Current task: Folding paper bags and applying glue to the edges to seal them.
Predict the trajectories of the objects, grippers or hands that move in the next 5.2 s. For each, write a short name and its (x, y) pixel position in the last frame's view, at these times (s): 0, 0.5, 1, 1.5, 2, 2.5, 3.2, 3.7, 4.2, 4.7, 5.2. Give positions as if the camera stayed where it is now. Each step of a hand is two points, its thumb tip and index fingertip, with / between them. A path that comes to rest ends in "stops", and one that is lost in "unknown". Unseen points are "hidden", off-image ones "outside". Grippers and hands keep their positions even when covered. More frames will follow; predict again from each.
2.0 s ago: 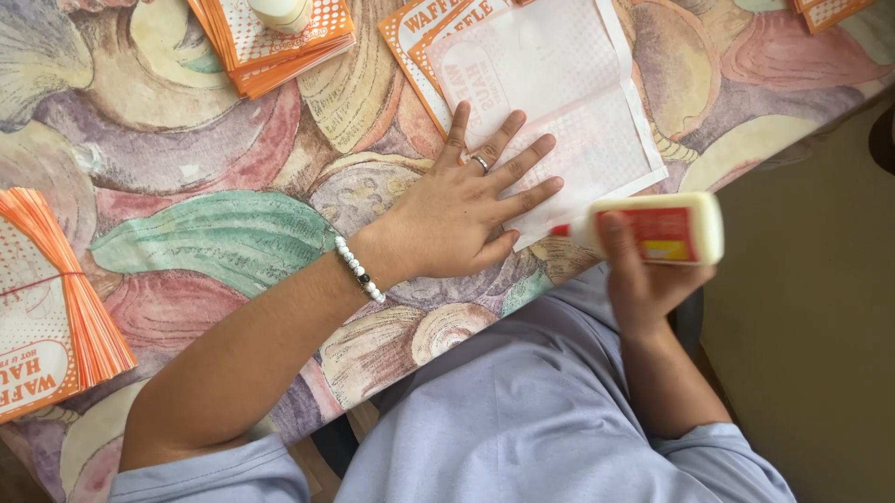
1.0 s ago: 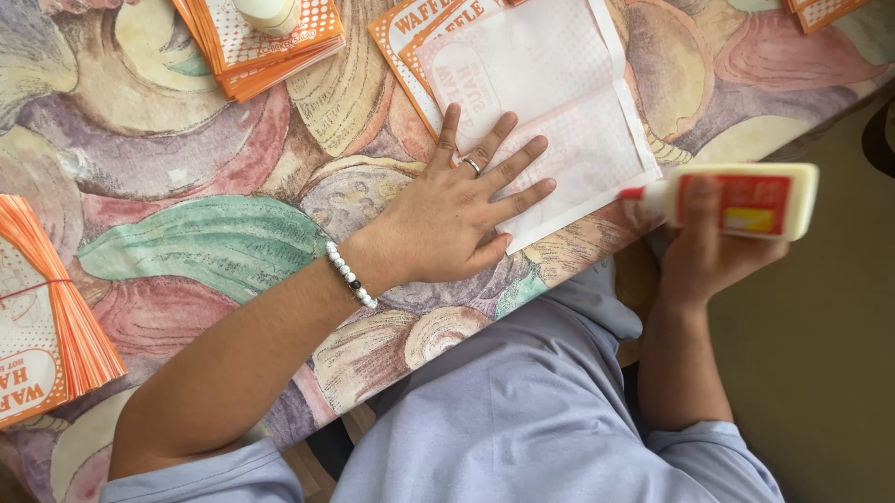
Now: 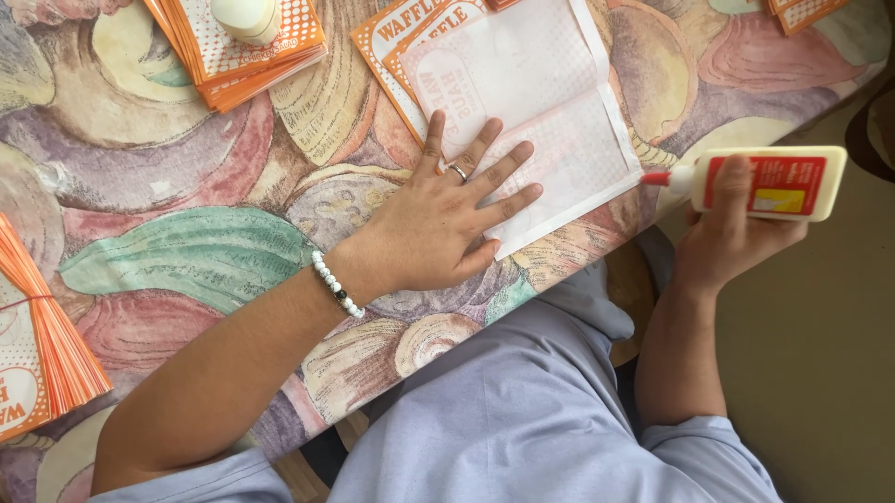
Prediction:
white glue bottle with red label: (758, 183) (772, 160) (718, 76) stops
orange and white Waffle Haus paper bag: (526, 123) (523, 121) (521, 132) (551, 156) (547, 268) (558, 189) (517, 199) (515, 208) (516, 199) (501, 231) (534, 176)
left hand: (500, 244)/(541, 190) (498, 245)/(541, 190) (503, 245)/(533, 213) (495, 240)/(526, 225) (512, 192)/(524, 220) (500, 189)/(511, 176) (472, 172)/(479, 145) (480, 197)/(488, 176) (473, 185)/(477, 165) (482, 199)/(477, 109) (439, 137)/(434, 126)
right hand: (743, 157)/(752, 180) (751, 134)/(746, 158) (688, 64)/outside (578, 133)/(604, 39) (578, 239)/(572, 218) (802, 150)/(647, 11) (552, 170)/(650, 48) (528, 186)/(554, 182) (598, 164)/(608, 166) (529, 228)/(516, 128) (633, 141)/(708, 67)

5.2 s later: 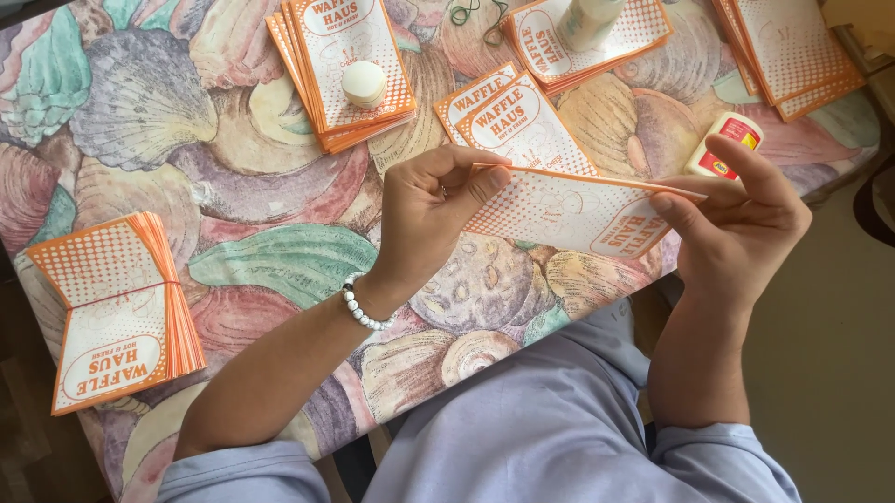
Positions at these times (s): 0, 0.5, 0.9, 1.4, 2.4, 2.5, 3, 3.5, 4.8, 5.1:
orange and white Waffle Haus paper bag: (573, 212) (577, 213) (584, 190) (576, 196) (572, 141) (582, 99) (694, 46) (774, 6) (747, 74) (747, 74)
orange and white Waffle Haus paper bag: (524, 136) (524, 136) (524, 136) (524, 136) (524, 136) (524, 136) (524, 136) (524, 136) (543, 166) (522, 186)
left hand: (505, 176)/(502, 169) (506, 177)/(503, 169) (514, 191)/(514, 177) (502, 184)/(512, 174) (456, 138)/(457, 129) (447, 120)/(456, 119) (529, 172)/(522, 139) (518, 231)/(526, 199) (525, 221)/(519, 202) (524, 210)/(528, 186)
right hand: (653, 192)/(710, 140) (664, 190)/(724, 138) (601, 196)/(648, 140) (603, 194)/(608, 190) (731, 160)/(723, 171) (699, 182)/(672, 158) (699, 69)/outside (750, 50)/(754, 82) (585, 185)/(578, 187) (541, 330)/(517, 234)

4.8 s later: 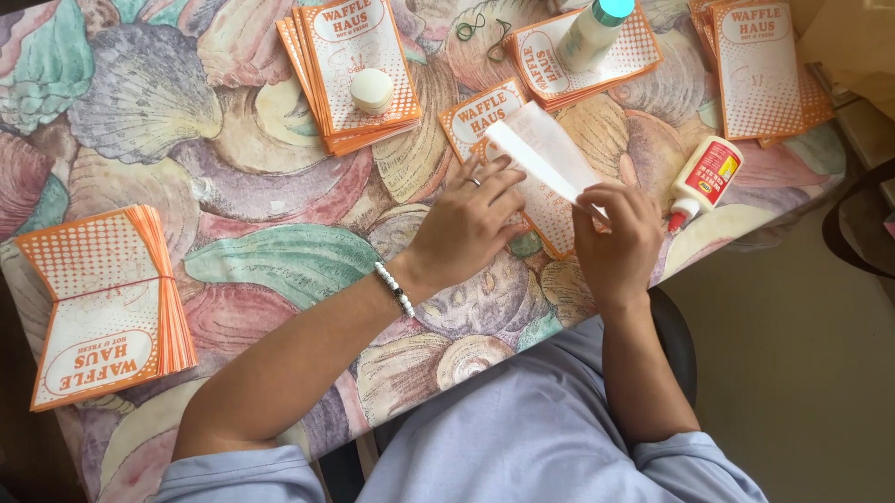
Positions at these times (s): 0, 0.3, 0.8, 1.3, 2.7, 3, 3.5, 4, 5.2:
white glue bottle with red label: (706, 177) (706, 177) (706, 177) (702, 165) (583, 301) (628, 277) (619, 271) (605, 279) (733, 265)
orange and white Waffle Haus paper bag: (548, 175) (535, 189) (519, 201) (536, 199) (529, 198) (531, 197) (528, 196) (527, 193) (560, 195)
left hand: (526, 228)/(521, 210) (531, 215)/(534, 192) (479, 253)/(511, 222) (504, 275)/(539, 225) (509, 295)/(551, 244) (504, 293)/(554, 243) (505, 293)/(554, 243) (506, 292)/(553, 242) (551, 258)/(574, 239)
right hand: (585, 195)/(578, 197) (546, 330)/(523, 238) (611, 216)/(648, 171) (686, 191)/(699, 162) (550, 291)/(596, 306) (607, 265)/(667, 287) (596, 251)/(616, 262) (582, 263)/(596, 280) (710, 247)/(718, 264)

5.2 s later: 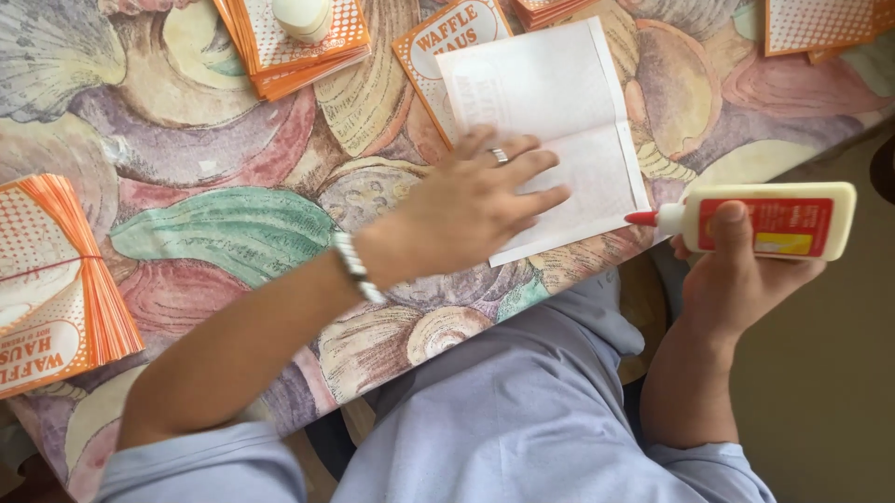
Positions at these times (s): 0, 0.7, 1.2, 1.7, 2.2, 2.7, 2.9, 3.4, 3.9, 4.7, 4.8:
white glue bottle with red label: (758, 221) (606, 259) (647, 240) (692, 216) (696, 205) (739, 192) (742, 192) (791, 141) (797, 150) stops
orange and white Waffle Haus paper bag: (543, 140) (546, 139) (545, 138) (544, 137) (543, 138) (541, 139) (541, 138) (539, 142) (529, 151) (523, 215) (526, 203)
left hand: (536, 216)/(565, 192) (518, 257)/(550, 202) (517, 257)/(550, 200) (517, 259)/(550, 201) (515, 259)/(548, 201) (515, 259)/(547, 202) (515, 259)/(546, 200) (519, 261)/(546, 207) (496, 225)/(526, 218) (495, 172)/(507, 164) (491, 169)/(497, 158)
right hand: (731, 198)/(739, 218) (592, 237)/(620, 254) (656, 215)/(666, 242) (696, 196)/(725, 191) (692, 194)/(731, 188) (736, 182)/(757, 215) (736, 186)/(772, 224) (789, 126)/(796, 142) (559, 133)/(602, 88) (555, 147)/(563, 161) (583, 121)/(549, 58)

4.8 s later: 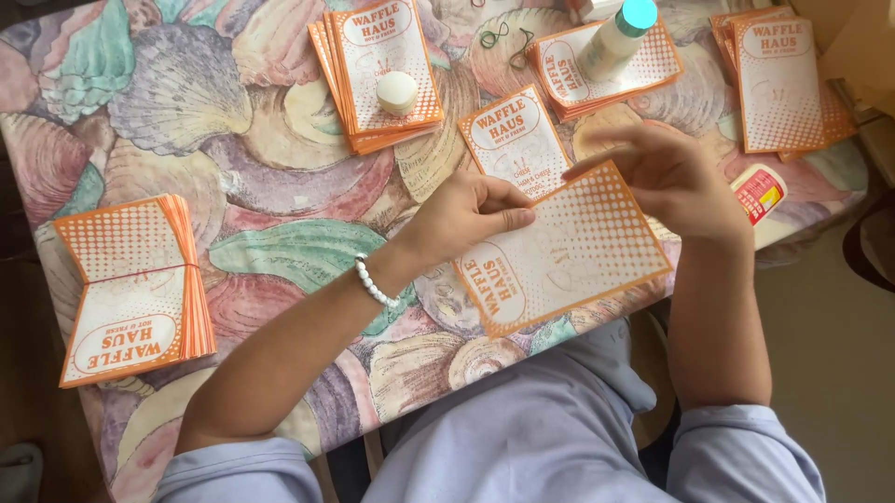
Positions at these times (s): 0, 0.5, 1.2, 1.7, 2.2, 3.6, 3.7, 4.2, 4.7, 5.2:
orange and white Waffle Haus paper bag: (562, 249) (583, 181) (552, 230) (541, 242) (541, 217) (565, 217) (564, 218) (534, 217) (567, 223) (585, 225)
left hand: (534, 220)/(538, 214) (524, 202)/(519, 167) (528, 198)/(532, 178) (529, 198)/(527, 185) (517, 192)/(512, 179) (506, 175)/(504, 162) (507, 177)/(505, 162) (528, 198)/(526, 187) (512, 183)/(514, 175) (517, 188)/(518, 177)
right hand: (611, 188)/(585, 142) (597, 163)/(662, 88) (587, 204)/(636, 146) (585, 205)/(605, 192) (594, 190)/(606, 190) (639, 201)/(688, 149) (640, 200)/(682, 151) (521, 204)/(533, 182) (627, 211)/(636, 210) (603, 236)/(628, 164)

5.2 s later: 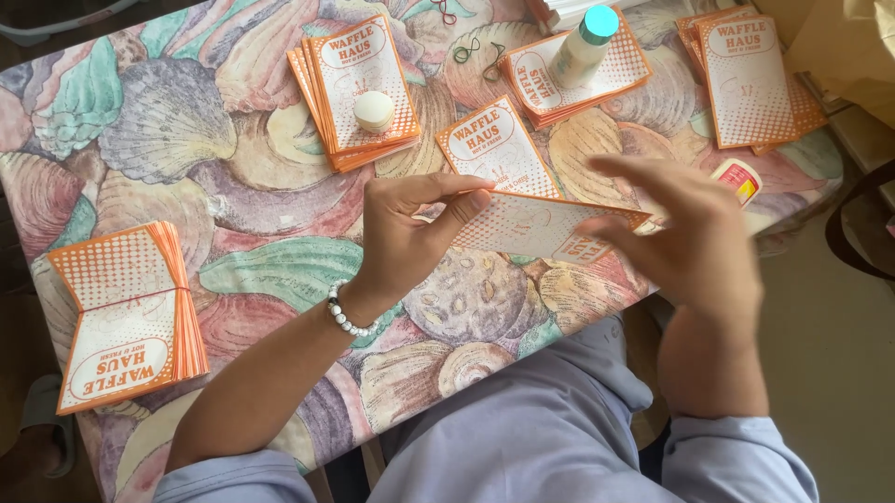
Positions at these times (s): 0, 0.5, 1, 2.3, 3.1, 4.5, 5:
white glue bottle with red label: (734, 183) (734, 183) (734, 183) (734, 183) (734, 183) (819, 207) (571, 275)
orange and white Waffle Haus paper bag: (548, 228) (520, 217) (581, 166) (722, 89) stops
orange and white Waffle Haus paper bag: (496, 154) (496, 154) (496, 154) (547, 171) (528, 193) stops
left hand: (488, 195)/(489, 185) (458, 174)/(471, 171) (467, 191)/(488, 187) (514, 244)/(530, 215) (503, 253)/(520, 225) (506, 259)/(526, 220) (508, 269)/(529, 224)
right hand: (576, 237)/(594, 167) (649, 204)/(647, 207) (568, 199)/(588, 160) (578, 185)/(606, 148) (586, 231)/(569, 192) (873, 186)/(847, 172) (578, 272)/(603, 255)

